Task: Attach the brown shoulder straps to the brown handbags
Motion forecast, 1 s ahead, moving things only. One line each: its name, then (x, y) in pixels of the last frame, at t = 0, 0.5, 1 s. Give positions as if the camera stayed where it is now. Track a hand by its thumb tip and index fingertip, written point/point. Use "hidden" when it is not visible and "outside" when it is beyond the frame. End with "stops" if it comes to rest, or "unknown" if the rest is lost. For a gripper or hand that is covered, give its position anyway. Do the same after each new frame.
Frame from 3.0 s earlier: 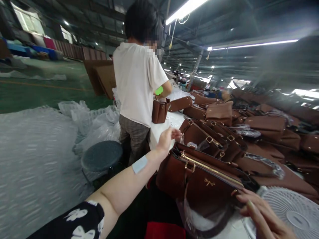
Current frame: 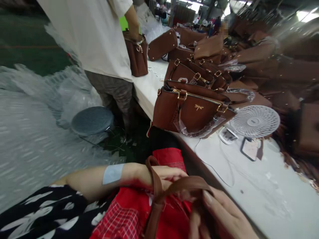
brown shoulder strap: (177, 186) (160, 165) (166, 164)
left hand: (183, 196)/(194, 185) (136, 153)/(142, 157) (148, 157)/(153, 156)
right hand: (191, 186)/(175, 194) (156, 169)/(157, 188) (174, 163)/(171, 161)

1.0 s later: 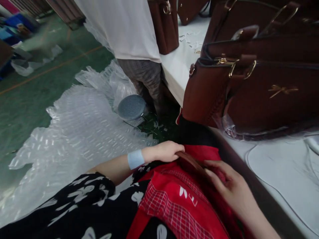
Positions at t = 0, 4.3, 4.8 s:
brown shoulder strap: (197, 167) (215, 162) (221, 166)
left hand: (176, 152)/(181, 152) (206, 165)/(207, 155) (210, 163)/(209, 165)

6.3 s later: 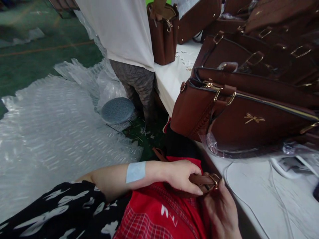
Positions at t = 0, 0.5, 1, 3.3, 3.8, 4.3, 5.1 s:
brown shoulder strap: (204, 181) (200, 184) (160, 160) (188, 162) (175, 161) (178, 179) (179, 156)
left hand: (203, 199)/(195, 188) (202, 198)/(202, 179) (200, 200)/(202, 201) (183, 158)/(184, 169) (178, 150)/(181, 160) (188, 171)/(190, 181) (178, 144)/(185, 150)
right hand: (219, 179)/(210, 175) (204, 189)/(200, 181) (115, 175)/(118, 173) unknown

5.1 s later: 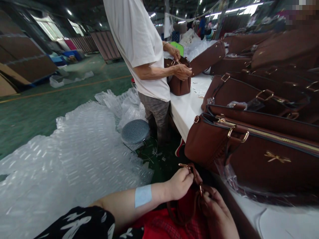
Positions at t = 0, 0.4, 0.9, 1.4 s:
left hand: (194, 174)/(202, 182) (181, 165)/(186, 162) (182, 166)/(183, 168) (180, 161)/(184, 157)
right hand: (204, 197)/(201, 190) (209, 204)/(202, 184) (207, 199)/(201, 189) (208, 199)/(201, 189)

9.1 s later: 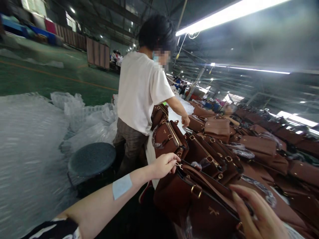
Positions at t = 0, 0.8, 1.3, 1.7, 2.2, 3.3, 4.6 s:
brown shoulder strap: (212, 184) (230, 206) (177, 171) (173, 169) (173, 171) outside outside
left hand: (176, 162)/(180, 164) (172, 163)/(168, 168) (171, 173)/(171, 170) (174, 175)/(171, 170) (172, 174)/(172, 174) (186, 221)/(189, 213) outside
right hand: (236, 199)/(231, 191) (172, 165)/(170, 168) (178, 160)/(173, 158) (177, 163)/(171, 161) (176, 165)/(170, 163) outside outside

